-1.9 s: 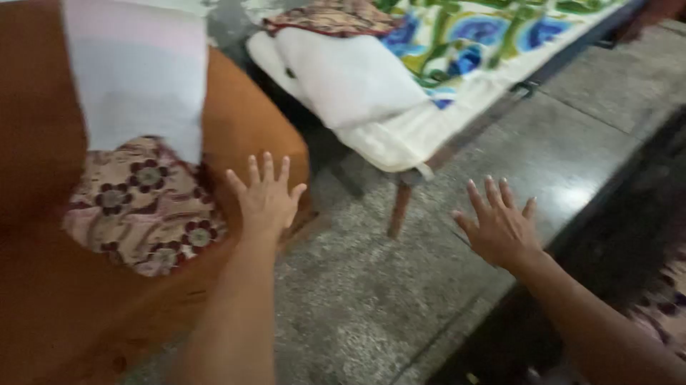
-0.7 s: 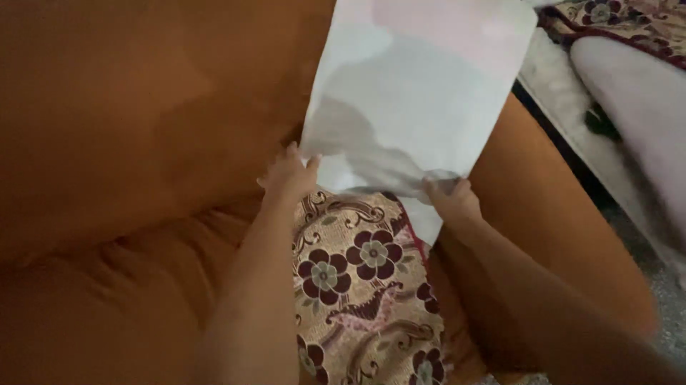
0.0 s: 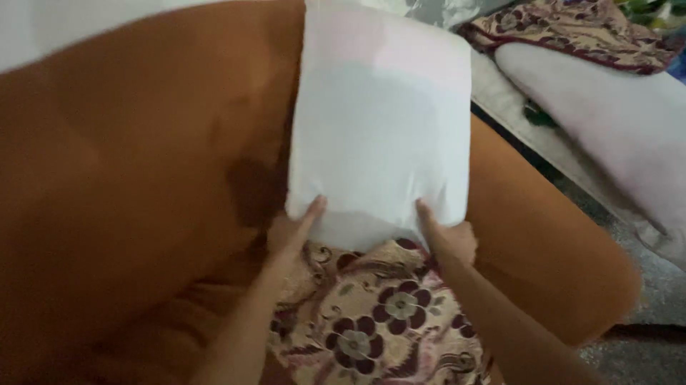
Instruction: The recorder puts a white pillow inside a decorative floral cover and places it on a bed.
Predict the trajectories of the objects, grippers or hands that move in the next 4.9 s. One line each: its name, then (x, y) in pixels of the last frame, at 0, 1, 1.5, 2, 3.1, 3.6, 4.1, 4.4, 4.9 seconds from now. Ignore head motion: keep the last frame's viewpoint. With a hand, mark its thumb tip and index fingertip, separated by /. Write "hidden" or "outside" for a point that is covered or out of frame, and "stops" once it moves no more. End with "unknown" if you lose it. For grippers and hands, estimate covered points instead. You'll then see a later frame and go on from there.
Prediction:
white pillow with pink band: (381, 134) outside hidden outside hidden outside outside outside outside
beige and maroon floral pillow cover: (375, 321) outside outside outside hidden outside outside outside outside
left hand: (325, 201)/(301, 220) outside outside outside outside outside outside outside outside
right hand: (419, 206)/(441, 239) outside outside outside outside outside outside outside outside

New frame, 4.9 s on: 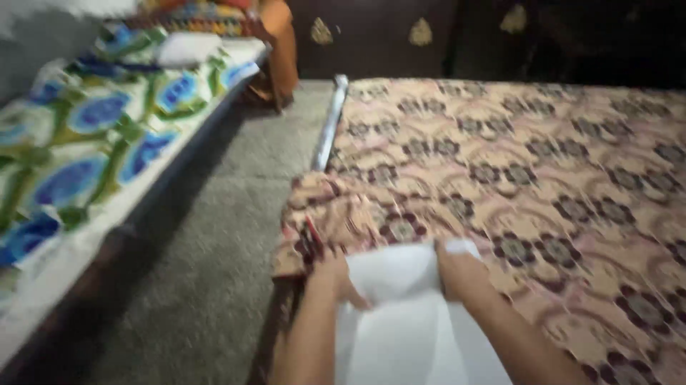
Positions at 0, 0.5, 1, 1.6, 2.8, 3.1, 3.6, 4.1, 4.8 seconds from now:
white pillow with pink band: (407, 326) (396, 259) (388, 247) (388, 247) (388, 247) (419, 318) (420, 340) (412, 350) (397, 349)
beige and maroon floral pillow cover: (348, 219) (350, 218) (357, 221) (375, 178) (375, 176) (384, 182) (389, 189) (386, 194) (381, 197)
left hand: (367, 309)/(330, 242) (346, 266)/(321, 224) (276, 256)/(264, 258) (300, 117)/(286, 111) (318, 226)/(308, 242) (320, 241)/(315, 257) (325, 252)/(319, 268) (315, 278)/(315, 273) (316, 282)/(310, 285)
right hand: (450, 273)/(439, 231) (418, 233)/(416, 220) (353, 183)/(363, 176) (449, 116)/(477, 109) (475, 211)/(477, 233) (484, 231)/(486, 250) (491, 248)/(497, 266) (485, 277)/(478, 266) (480, 263)/(481, 260)

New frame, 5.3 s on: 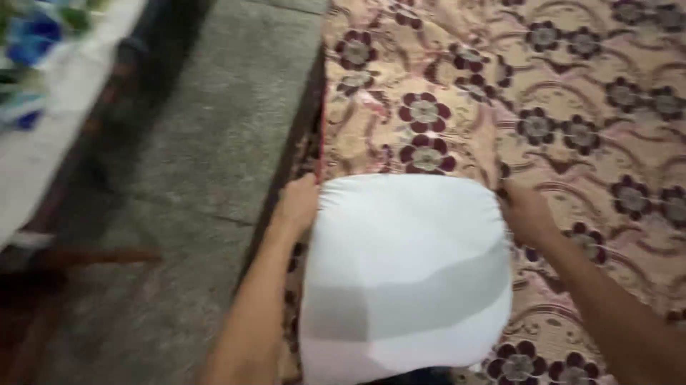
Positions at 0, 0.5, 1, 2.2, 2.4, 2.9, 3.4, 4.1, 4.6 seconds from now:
white pillow with pink band: (407, 267) (395, 290) (399, 290) (404, 291) (402, 296) (401, 308) (403, 298) (404, 302) (409, 310)
beige and maroon floral pillow cover: (409, 91) (403, 105) (405, 107) (403, 114) (402, 113) (398, 129) (399, 122) (400, 136) (398, 148)
left hand: (318, 178)/(311, 181) (311, 204)/(306, 206) (313, 213)/(308, 215) (318, 221)/(315, 206) (325, 214)/(316, 196) (304, 243)/(308, 236) (308, 218)/(305, 216) (308, 232)/(307, 230) (306, 262)/(307, 260)
right hand: (495, 195)/(498, 192) (492, 206)/(492, 202) (495, 217)/(494, 209) (502, 202)/(491, 196) (494, 209)/(490, 205) (489, 231)/(486, 215) (489, 214)/(484, 204) (491, 243)/(491, 238) (498, 252)/(497, 246)

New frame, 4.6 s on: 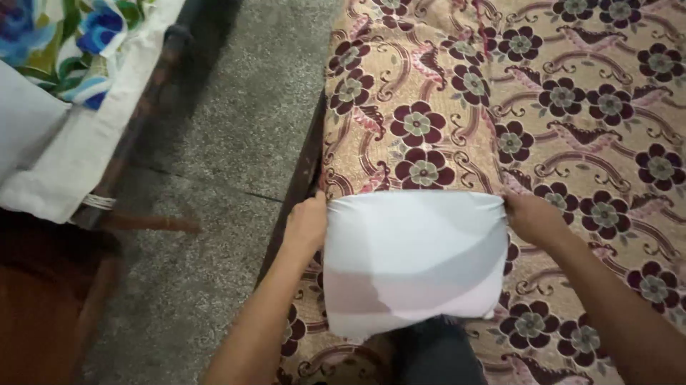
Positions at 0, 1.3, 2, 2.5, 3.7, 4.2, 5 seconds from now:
white pillow with pink band: (414, 257) (413, 237) (402, 267) (401, 265) (398, 265) (420, 213) outside
beige and maroon floral pillow cover: (411, 98) (413, 86) (396, 118) (394, 127) (383, 128) (385, 70) (415, 103)
left hand: (318, 207)/(318, 206) (325, 191)/(322, 184) (308, 227)/(308, 225) (317, 227)/(312, 224) (311, 242)/(306, 234) (254, 159)/(259, 172) outside
right hand: (505, 205)/(505, 200) (499, 191)/(499, 192) (489, 232)/(493, 219) (478, 222)/(480, 201) (490, 216)/(487, 216) (568, 121)/(550, 137) outside

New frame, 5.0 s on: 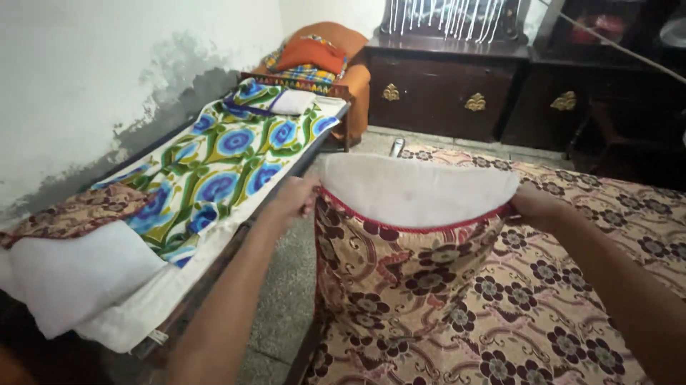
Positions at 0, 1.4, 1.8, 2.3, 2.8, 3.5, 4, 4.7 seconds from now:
white pillow with pink band: (416, 190) (416, 168) (413, 147) (410, 149) (404, 144) (409, 142) (410, 152) hidden
beige and maroon floral pillow cover: (402, 273) (410, 237) (409, 216) (417, 214) (420, 207) (418, 208) (425, 217) (431, 226)
left hand: (319, 179)/(317, 193) (346, 145)/(337, 152) (341, 115)/(335, 120) (333, 126)/(329, 128) (345, 114)/(342, 117) (413, 152)/(408, 133) (403, 199)/(396, 167) (398, 153)/(387, 144)
right hand: (495, 191)/(492, 203) (497, 151)/(502, 163) (528, 139)/(524, 130) (526, 143)/(522, 134) (448, 151)/(454, 151) (423, 169)/(428, 166) (430, 188)/(444, 180) (467, 163)/(479, 174)

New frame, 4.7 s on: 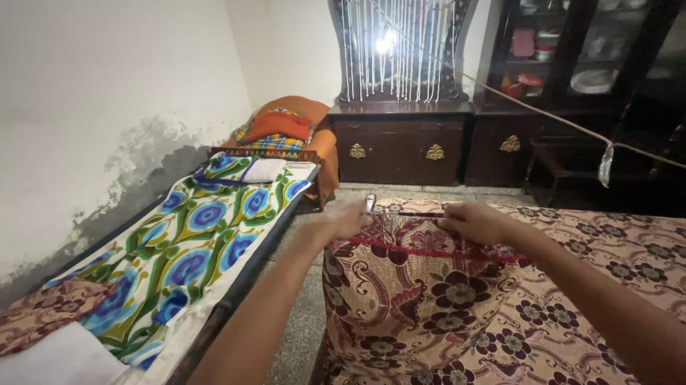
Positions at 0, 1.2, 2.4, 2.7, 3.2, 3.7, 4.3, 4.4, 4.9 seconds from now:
beige and maroon floral pillow cover: (416, 294) (413, 292) (404, 305) (412, 310) (417, 308) (409, 318) (414, 322) (414, 323) (418, 317)
left hand: (372, 221)/(360, 212) (371, 225)/(356, 224) (410, 270)/(386, 237) (416, 279)/(402, 247) (418, 274)/(393, 252) (398, 289)/(372, 263) (411, 287)/(379, 259) (409, 284)/(379, 255) (387, 254)/(372, 253)
right hand: (441, 226)/(454, 235) (455, 226)/(462, 228) (474, 230)/(471, 236) (493, 269)/(497, 265) (496, 260)/(498, 255) (486, 270)/(483, 278) (480, 265)/(460, 260) (452, 260)/(464, 269) (462, 260)/(456, 251)

